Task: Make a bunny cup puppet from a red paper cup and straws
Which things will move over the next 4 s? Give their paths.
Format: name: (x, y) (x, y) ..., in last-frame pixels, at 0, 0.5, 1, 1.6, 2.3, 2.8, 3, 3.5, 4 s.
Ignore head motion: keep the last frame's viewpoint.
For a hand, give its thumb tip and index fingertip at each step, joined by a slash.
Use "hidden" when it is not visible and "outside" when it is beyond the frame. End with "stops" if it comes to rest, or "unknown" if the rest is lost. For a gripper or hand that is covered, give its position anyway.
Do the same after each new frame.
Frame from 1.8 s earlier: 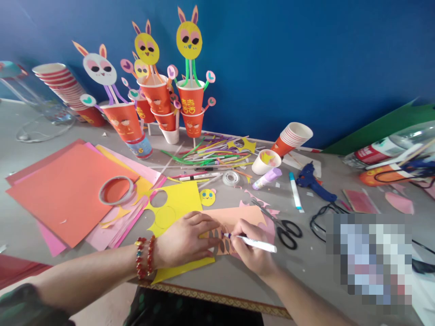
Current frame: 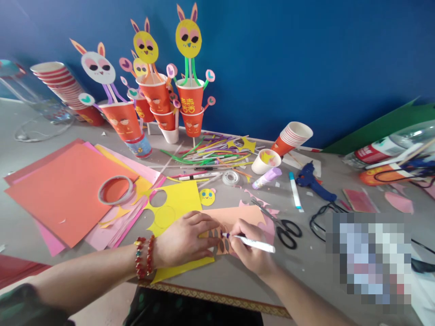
white marker with purple band: (249, 242) (250, 243) (252, 243) (257, 238) stops
right hand: (234, 233)/(236, 243) (235, 235)/(238, 246) (236, 234)/(239, 246) (240, 229)/(244, 240) (239, 230)/(243, 240) (240, 231)/(244, 243) (240, 233)/(244, 243) (241, 230)/(245, 241) (239, 229)/(242, 240)

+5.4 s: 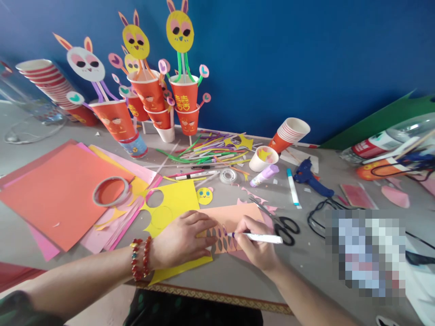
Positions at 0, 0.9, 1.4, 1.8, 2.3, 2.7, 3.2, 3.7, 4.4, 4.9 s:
white marker with purple band: (257, 237) (255, 237) (253, 236) (254, 237) (253, 236) (261, 229) (265, 231) (277, 217) (305, 301) outside
left hand: (214, 254)/(216, 241) (213, 254)/(216, 240) (213, 254)/(217, 240) (213, 255)/(217, 241) (213, 255)/(217, 241) (213, 254)/(216, 241) (212, 254)/(216, 242) (212, 254)/(217, 242) (222, 268)/(229, 258) (234, 309)/(223, 282)
right hand: (238, 230)/(243, 241) (238, 229)/(242, 241) (237, 229)/(242, 239) (237, 228)/(241, 238) (236, 228)/(241, 238) (241, 221)/(243, 228) (244, 221)/(245, 224) (261, 213)/(261, 214) (262, 269)/(259, 274) (252, 291)/(249, 291)

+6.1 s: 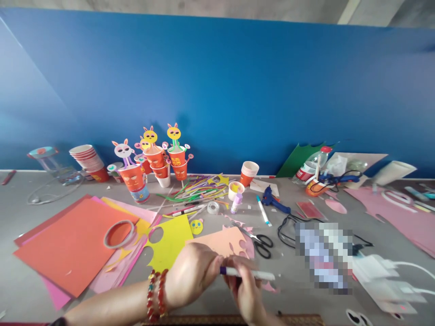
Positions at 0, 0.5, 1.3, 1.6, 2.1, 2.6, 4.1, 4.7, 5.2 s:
white marker with purple band: (246, 273) (262, 217) (255, 210) stops
peach paper with cut-out holes: (221, 243) (221, 243) (220, 248) (221, 237) (222, 242) (213, 225) (213, 226) (211, 229) (211, 230)
black-handled scissors: (258, 241) (258, 241) (258, 241) (258, 241) (258, 241) (258, 240) (230, 270) (226, 275) (226, 265)
left hand: (223, 257)/(215, 278) (205, 245)/(205, 244) (202, 251)/(206, 239) (203, 242)/(204, 239) (202, 242)/(196, 246) (199, 232)/(201, 231) (201, 239)/(203, 237) (199, 239)/(204, 230) (201, 242)/(205, 235)
right hand: (233, 253)/(232, 281) (268, 218)/(259, 208) (243, 237)/(240, 233) (247, 234)/(244, 230) (235, 263)/(228, 254) (263, 246)/(261, 241) (238, 284)/(233, 284) (233, 286)/(226, 282) (227, 276)/(223, 275)

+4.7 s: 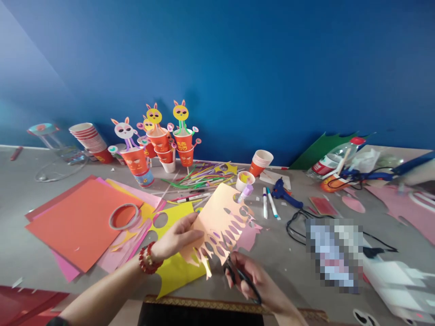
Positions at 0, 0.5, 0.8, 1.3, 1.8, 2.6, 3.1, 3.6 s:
peach paper with cut-out holes: (219, 223) (219, 223) (219, 223) (219, 223) (219, 223) (221, 227) (222, 230) (222, 233)
black-handled scissors: (232, 269) (231, 257) (231, 257) (230, 255) (229, 255) (230, 260) (231, 264) (233, 267)
left hand: (206, 232)/(210, 222) (208, 234)/(211, 227) (207, 234)/(210, 228) (207, 233)/(209, 228) (207, 234)/(208, 230) (208, 237)/(210, 233) (209, 238)/(210, 236) (210, 240)/(213, 236)
right hand: (241, 284)/(231, 275) (235, 272)/(228, 268) (234, 272)/(231, 268) (233, 269)/(232, 268) (233, 270)/(231, 270) (236, 276)/(237, 276) unknown

